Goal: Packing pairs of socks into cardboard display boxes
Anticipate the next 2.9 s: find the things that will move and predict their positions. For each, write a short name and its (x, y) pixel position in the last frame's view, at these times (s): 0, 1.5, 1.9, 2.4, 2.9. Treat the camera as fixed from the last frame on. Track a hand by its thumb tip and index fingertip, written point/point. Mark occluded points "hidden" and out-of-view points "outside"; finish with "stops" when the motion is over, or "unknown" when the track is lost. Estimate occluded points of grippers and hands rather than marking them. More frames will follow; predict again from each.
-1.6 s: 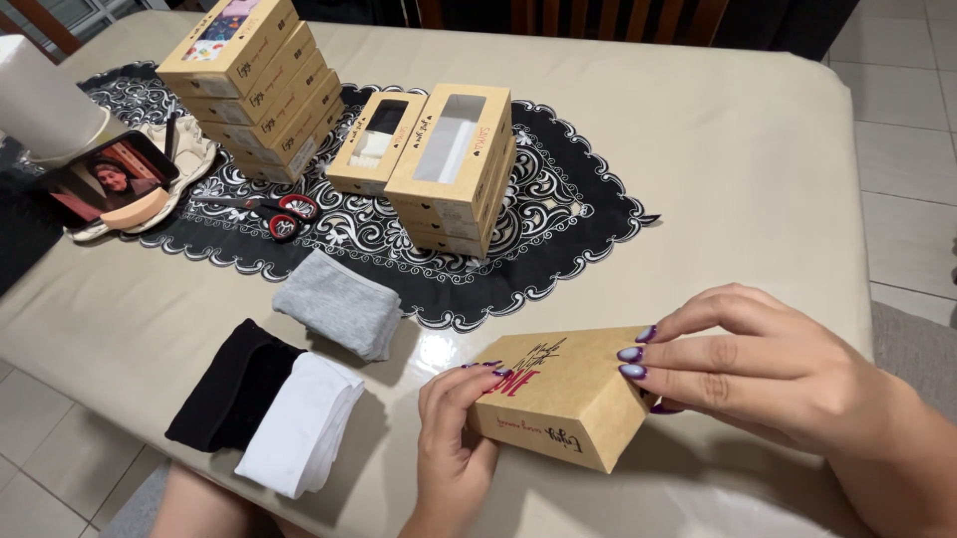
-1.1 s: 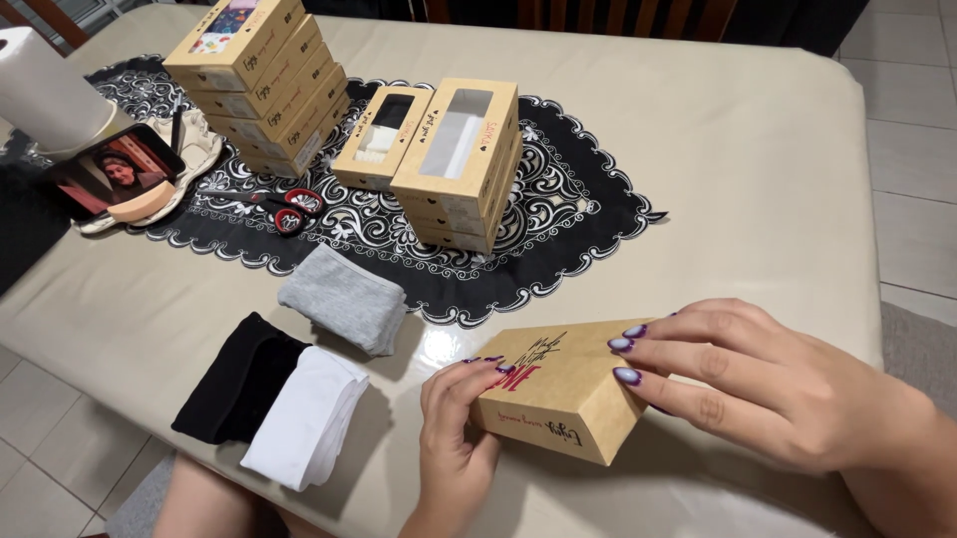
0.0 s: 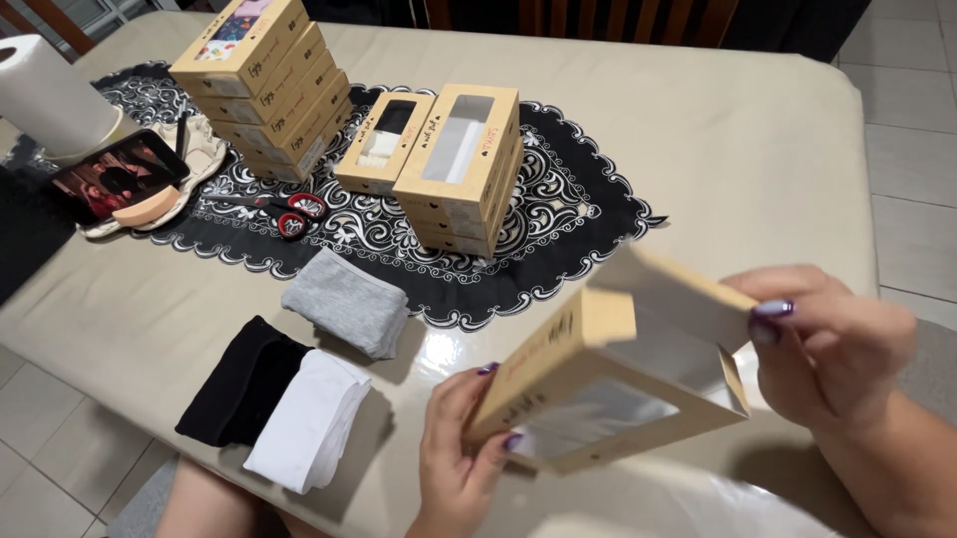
kraft cardboard window box: (601, 381) (565, 393) (555, 382) (566, 387) (550, 434)
left hand: (501, 433)/(480, 374) (447, 409)/(449, 378) (429, 399)/(433, 372) (445, 408)/(444, 378) (421, 400)/(423, 361)
right hand: (764, 327)/(775, 317) (725, 356)/(679, 295) (756, 438)/(731, 414) (688, 414)/(693, 354) (746, 536)/(692, 498)

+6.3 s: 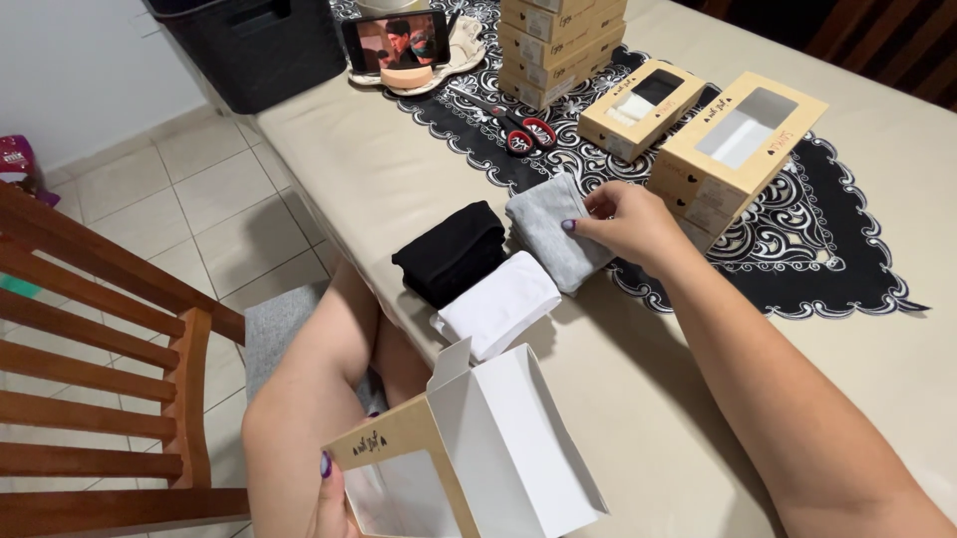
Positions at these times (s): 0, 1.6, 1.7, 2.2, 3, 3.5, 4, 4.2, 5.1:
kraft cardboard window box: hidden (423, 440) (421, 440) (440, 439) (446, 445) (522, 414) (625, 390) stops
folded grey cotton garment: (561, 229) (586, 294) (597, 316) (597, 413) (610, 409) (710, 330) (647, 374) (620, 381) (593, 423)
right hand: (569, 226)/(585, 212) (625, 292)/(633, 260) (645, 323)/(634, 319) (641, 432)/(614, 408) (641, 417)/(623, 392) (742, 362)/(744, 301) (724, 381)/(693, 351) (697, 395)/(663, 363) (687, 432)/(668, 397)

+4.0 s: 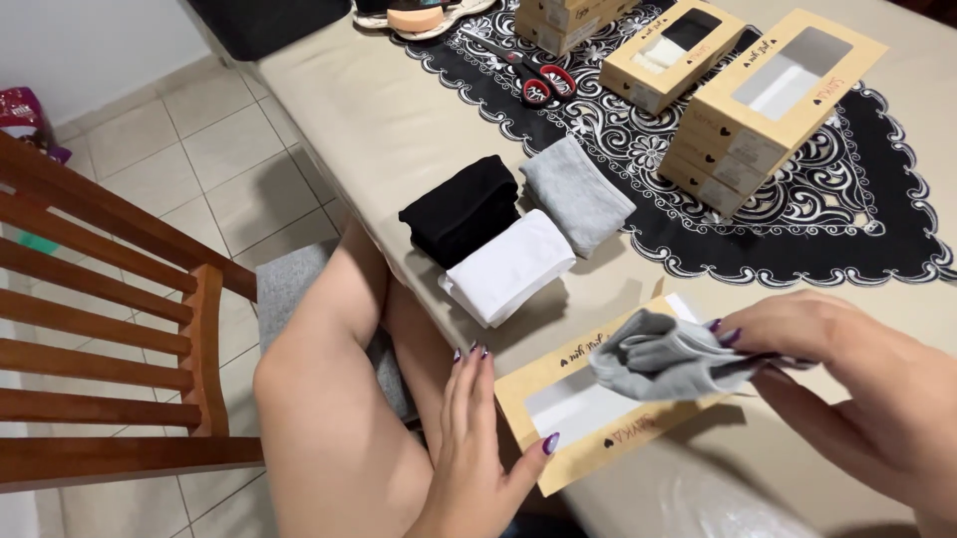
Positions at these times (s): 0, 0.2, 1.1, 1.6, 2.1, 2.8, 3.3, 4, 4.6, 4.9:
folded grey cotton garment: (676, 359) (646, 366) (615, 412) (641, 412) (732, 477) (658, 468) (693, 445) (734, 470) (701, 478) (697, 480)
left hand: (546, 442)/(487, 361) (554, 448)/(524, 383) (567, 432)/(589, 413) (558, 456)/(580, 437) (710, 523)/(447, 255) (575, 451)/(610, 461) (602, 489)/(614, 466) (580, 522)/(577, 523) (542, 471)/(584, 443) (565, 483)/(574, 452)
right hand: (763, 371)/(732, 337) (734, 385)/(696, 349) (720, 425)/(701, 387) (750, 430)/(742, 402) (822, 513)/(819, 460) (764, 515)/(735, 470) (797, 518)/(769, 414) (809, 500)/(816, 462) (808, 520)/(786, 431) (820, 526)/(783, 445)

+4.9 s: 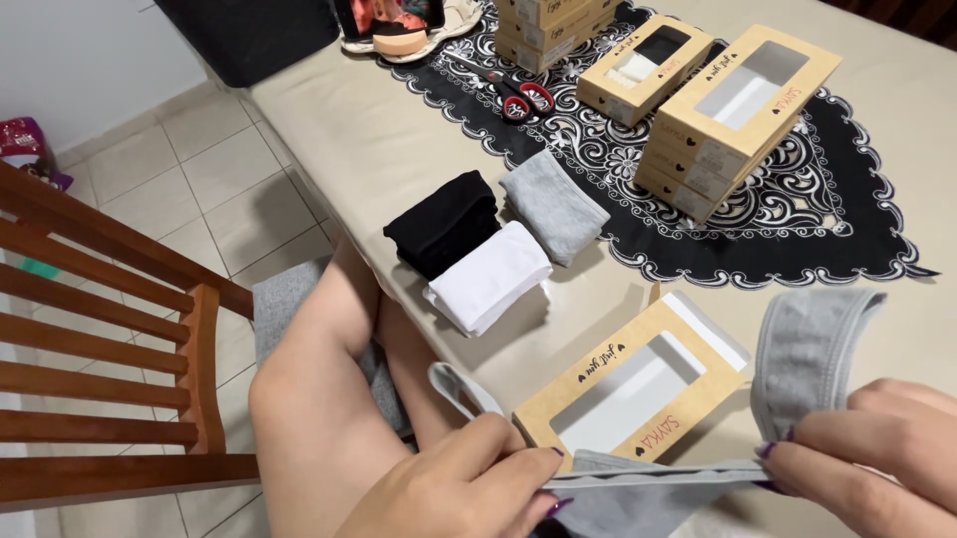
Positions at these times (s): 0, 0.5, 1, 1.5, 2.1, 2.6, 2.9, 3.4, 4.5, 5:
folded grey cotton garment: (673, 486) (696, 505) (707, 497) (717, 490) (725, 474) (685, 476) (669, 471) (682, 499) (743, 506) (752, 505)
left hand: (547, 492)/(556, 462) (537, 483)/(523, 533) outside outside (610, 529)/(616, 527) (584, 464)/(569, 459) (513, 401)/(486, 495) (568, 473)/(607, 454) outside (658, 450)/(478, 298)
right hand: (787, 527)/(753, 448) (763, 525)/(786, 502) (770, 530)/(760, 502) (780, 515)/(786, 493) (822, 531)/(784, 471) (807, 463)/(791, 417) (835, 508)/(786, 421) (764, 536)/(731, 495) outside/(726, 527) (756, 529)/(751, 489)

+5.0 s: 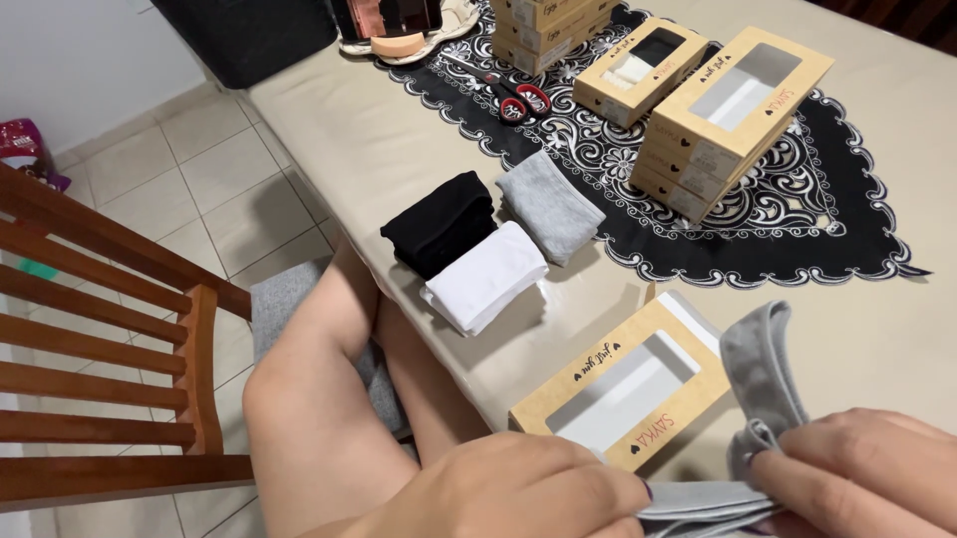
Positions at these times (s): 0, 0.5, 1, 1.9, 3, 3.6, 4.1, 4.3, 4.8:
folded grey cotton garment: (733, 486) (739, 469) (705, 506) (708, 510) (748, 391) (763, 429) (755, 438) (716, 463) (755, 476)
left hand: (640, 432)/(467, 286) (675, 524)/(697, 508) (603, 489)/(650, 468) (637, 453)/(644, 486) (613, 479)/(605, 365) (648, 511)/(695, 404) (618, 468)/(643, 446) (619, 505)/(639, 355) (633, 481)/(616, 472)
right hand: (740, 513)/(735, 475) (742, 522)/(755, 524) outside/(716, 516) outside (820, 344)/(796, 322) (813, 389)/(772, 372) (835, 447)/(782, 420) (844, 511)/(768, 501) (877, 454)/(795, 441)

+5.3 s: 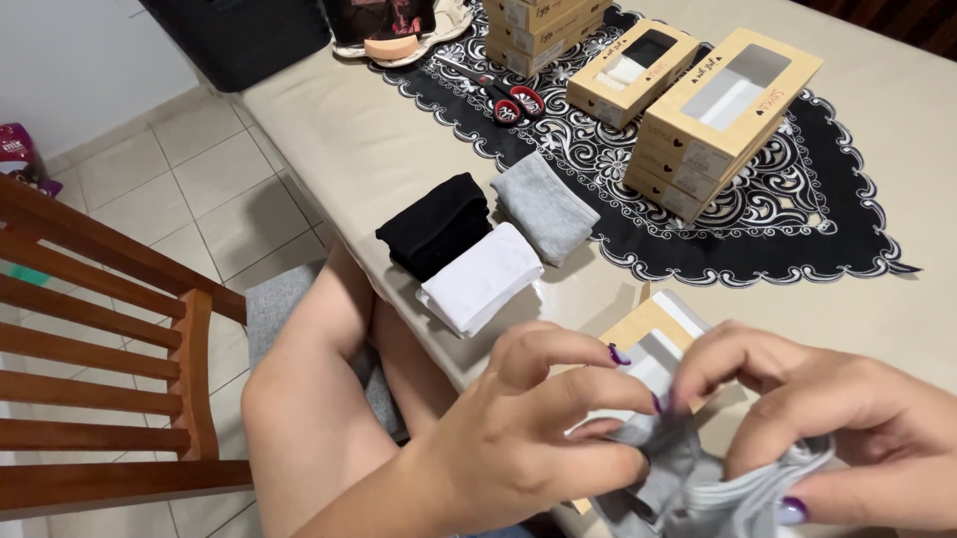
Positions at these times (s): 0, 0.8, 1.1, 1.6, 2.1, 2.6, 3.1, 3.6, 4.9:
kraft cardboard window box: (622, 381) (622, 381) (622, 381) (622, 381) (646, 383) (689, 385) (683, 400) (656, 401) (646, 428)
folded grey cotton garment: (703, 478) (652, 411) (635, 422) (668, 364) (759, 313) (754, 343) (745, 409) (688, 427) (578, 458)
left hand: (627, 408)/(623, 466) (631, 428)/(637, 377) (612, 428)/(622, 390) (584, 422)/(568, 347) (538, 406)/(572, 378) (579, 409)/(593, 389) (570, 431)/(584, 401) (568, 479)/(575, 417) (566, 521)/(592, 466)
right hand: (796, 494)/(743, 508) (681, 416)/(650, 400) (674, 417)/(656, 398) (721, 364)/(679, 363) (804, 330)/(788, 309) (801, 357)/(781, 341) (775, 402)/(756, 399) (783, 386)/(726, 372) (798, 396)/(637, 419)

